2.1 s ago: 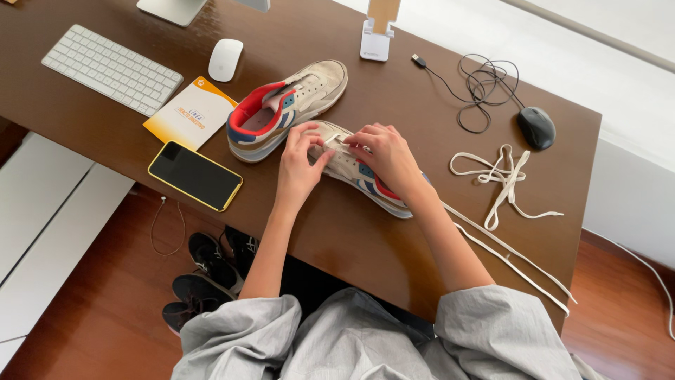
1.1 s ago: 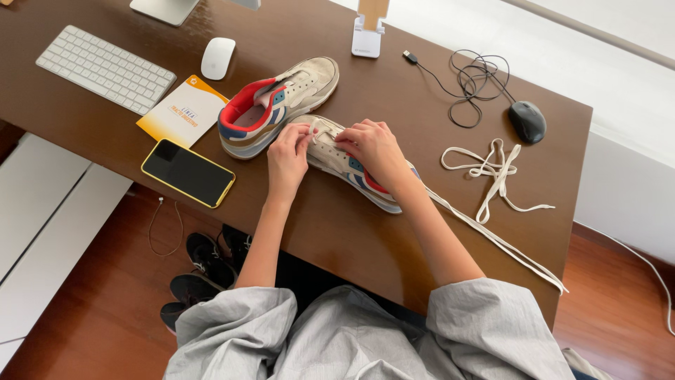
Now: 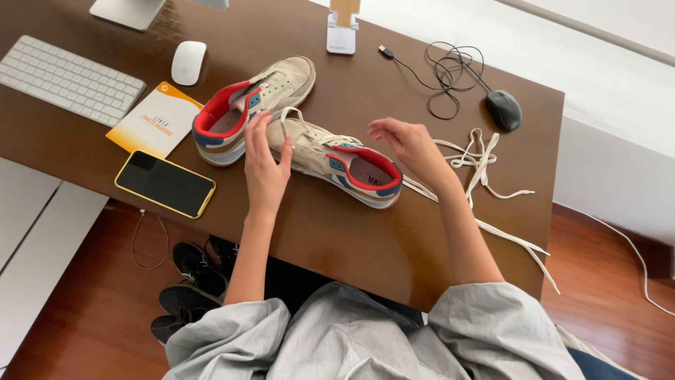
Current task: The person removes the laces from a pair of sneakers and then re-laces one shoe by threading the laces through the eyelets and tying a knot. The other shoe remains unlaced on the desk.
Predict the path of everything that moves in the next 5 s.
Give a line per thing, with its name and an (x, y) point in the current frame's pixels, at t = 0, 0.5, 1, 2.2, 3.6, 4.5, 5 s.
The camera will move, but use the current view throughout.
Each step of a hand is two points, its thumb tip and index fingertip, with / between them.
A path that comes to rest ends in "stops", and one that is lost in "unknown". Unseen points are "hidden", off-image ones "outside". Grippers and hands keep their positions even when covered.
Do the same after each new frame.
beige sneaker with red lining: (333, 163) (331, 163) (331, 165) (329, 160) (325, 164) (304, 161) (306, 161)
white flat shoelace: (416, 187) (414, 185) (340, 145) (409, 184) (415, 180) (401, 184) (391, 183)
left hand: (290, 137)/(274, 117) (324, 153)/(320, 136) (335, 161)/(324, 146) (348, 174)/(322, 142) (348, 171)/(333, 139) (320, 170)/(328, 152) (398, 225)/(402, 210)
right hand: (384, 132)/(373, 127) (356, 134)/(351, 132) (339, 138)/(330, 125) (382, 157)/(387, 151) (462, 200)/(454, 210) (575, 280)/(562, 286) (572, 290)/(561, 278)

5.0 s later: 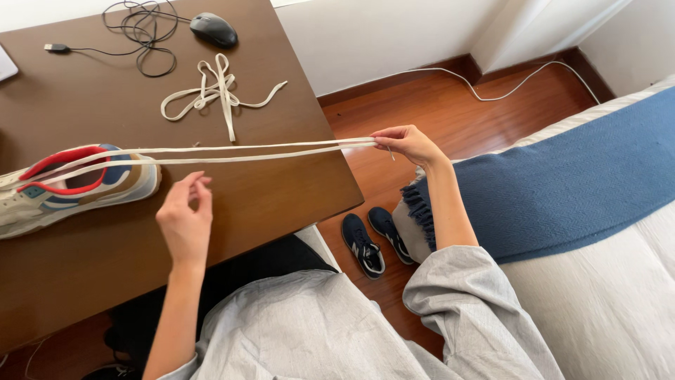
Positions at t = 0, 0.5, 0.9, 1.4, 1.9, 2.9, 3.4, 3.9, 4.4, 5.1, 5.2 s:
beige sneaker with red lining: (53, 192) (53, 192) (53, 192) (53, 192) (84, 180) (61, 178) (61, 183) (79, 177) (80, 180) (93, 171) (90, 169)
white flat shoelace: (200, 155) (204, 160) (193, 165) (193, 184) (197, 187) (168, 184) (80, 162) (87, 157) (183, 182) (238, 154) (235, 153)
left hand: (203, 186)/(198, 171) (172, 144)/(195, 131) (208, 156)/(232, 149) (225, 194)/(227, 187) (31, 171)/(17, 161) outside (45, 189)/outside (46, 189)/outside (34, 167)/(31, 159) (48, 158)/(54, 158) (37, 158)/(42, 157)
right hand: (378, 139)/(371, 135) (384, 150)/(379, 143) (381, 146)/(377, 142) (247, 151)/(240, 144) (78, 149)/(76, 146) (65, 151)/(44, 136) (90, 169)/(88, 166) (126, 159)/(115, 164) (75, 166)/(59, 153) (106, 145)/(80, 141) (107, 145)/(81, 139)

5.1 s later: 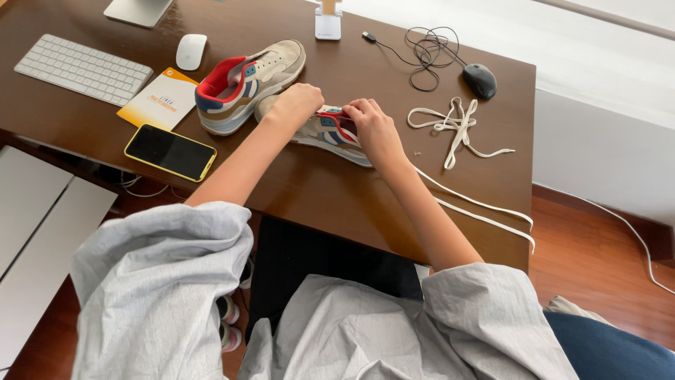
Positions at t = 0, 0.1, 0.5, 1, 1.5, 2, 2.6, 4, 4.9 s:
beige sneaker with red lining: (325, 130) (325, 128) (325, 129) (327, 130) (322, 129) (320, 126) (322, 127) (294, 127) (294, 127)
white flat shoelace: (430, 182) (430, 179) (427, 180) (388, 181) (375, 171) (358, 135) (403, 149) (399, 159) (418, 164)
left hand: (302, 104)/(304, 106) (298, 101)/(301, 102) (289, 99)/(288, 104) (294, 97)/(290, 102) (308, 128)/(286, 87) (304, 124)/(288, 96) (301, 126)/(289, 97) (292, 139)/(289, 134) (447, 159)/(468, 162)
right hand: (358, 121)/(346, 110) (358, 121)/(347, 109) (353, 115)/(351, 106) (358, 128)/(351, 117) (354, 135)/(356, 136) (362, 145)/(364, 146) (417, 155)/(413, 165) (574, 236)/(569, 247) (584, 253)/(575, 243)

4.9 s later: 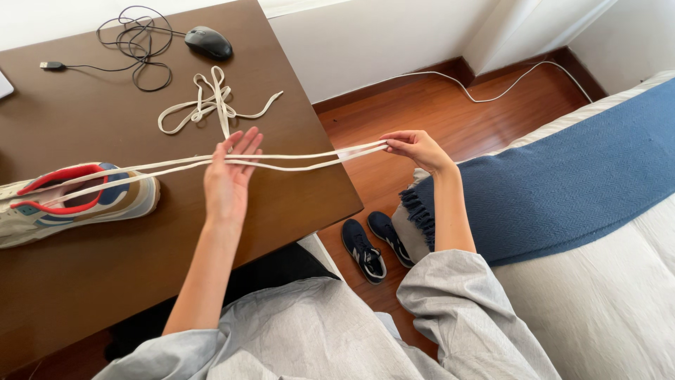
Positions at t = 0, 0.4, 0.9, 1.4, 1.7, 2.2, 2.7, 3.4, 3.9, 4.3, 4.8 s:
beige sneaker with red lining: (58, 203) (58, 203) (58, 203) (58, 203) (58, 203) (58, 203) (101, 179) (139, 179) (146, 180) (143, 179) (154, 194)
white flat shoelace: (206, 160) (214, 160) (220, 162) (217, 162) (214, 170) (189, 195) (160, 200) (161, 192) (170, 191) (167, 192) (169, 230)
left hand: (217, 143)/(241, 133) (305, 133)/(323, 124) (353, 133)/(367, 127) (370, 130)/(378, 119) (367, 135)/(375, 126) (331, 188)/(337, 175) outside (16, 204)/outside (20, 204)/outside (5, 195)/outside (12, 197)/(9, 195)
right hand: (390, 142)/(383, 137) (402, 134)/(396, 130) (406, 128)/(398, 126) (400, 135)/(397, 128) (400, 133)/(398, 128) (349, 140)/(348, 134) (62, 166)/(50, 163) (7, 191)/(10, 188) (25, 185)/(46, 191) (11, 187)/(25, 187) (5, 180)/(5, 180)

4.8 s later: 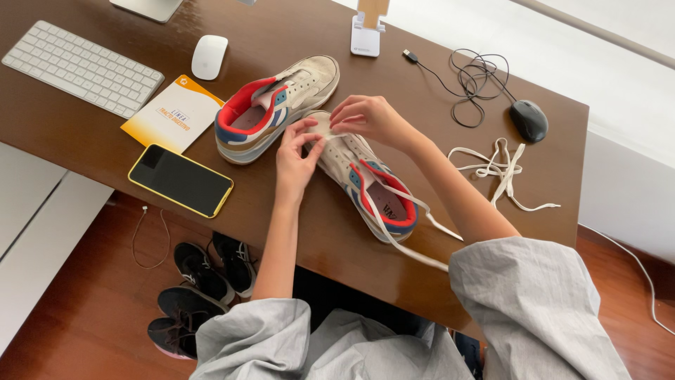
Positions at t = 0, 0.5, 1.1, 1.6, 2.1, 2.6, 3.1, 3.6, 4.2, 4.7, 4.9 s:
beige sneaker with red lining: (360, 177) (360, 173) (356, 169) (362, 159) (353, 159) (352, 158) (349, 159) (346, 156) stops
white flat shoelace: (399, 245) (397, 240) (400, 239) (411, 227) (405, 229) (404, 228) (408, 230) (407, 228) (409, 231) stops
left hand: (326, 139)/(323, 136) (328, 140)/(327, 132) (326, 147)/(329, 135) (332, 140)/(335, 127) (338, 135)/(339, 124) (331, 136)/(333, 113) (323, 147)/(321, 143) (313, 158)/(321, 141) (322, 153)/(324, 141) (327, 159)/(324, 138) (349, 168)/(346, 136)
right hand: (337, 129)/(333, 127) (349, 126)/(342, 118) (366, 168)/(363, 154) (392, 160)/(393, 155) (377, 166)/(368, 157) (372, 166)/(370, 165) (378, 154)/(381, 156) (371, 157)/(377, 157) (369, 160)/(376, 159) (367, 167)/(379, 169) (371, 177)/(377, 174)

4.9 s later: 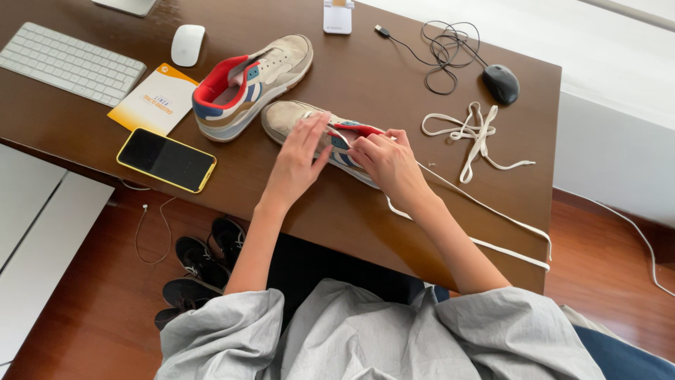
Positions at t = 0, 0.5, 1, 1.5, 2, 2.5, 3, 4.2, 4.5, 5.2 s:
beige sneaker with red lining: (330, 142) (328, 146) (330, 148) (323, 147) (320, 144) (325, 150) (326, 147) (328, 157) (327, 161) (328, 150)
white flat shoelace: (393, 209) (397, 198) (421, 155) (423, 178) (418, 177) (426, 181) (411, 195) (304, 232) (297, 233) (300, 218)
left hand: (330, 147)/(324, 114) (348, 149)/(318, 115) (347, 145)/(323, 121) (329, 148)/(314, 124) (320, 147)/(305, 125) (318, 150)/(309, 127) (326, 150)/(318, 136) (310, 126)/(312, 115) (320, 120)/(322, 112) (314, 128)/(320, 110)
right hand: (351, 154)/(358, 151) (363, 153)/(363, 152) (440, 159)/(432, 174) (530, 237)/(519, 228) (616, 270)/(607, 263) (613, 272)/(627, 263) (513, 223)/(517, 211) (343, 118)/(344, 111) (339, 120)/(338, 113) (333, 121)/(334, 111)

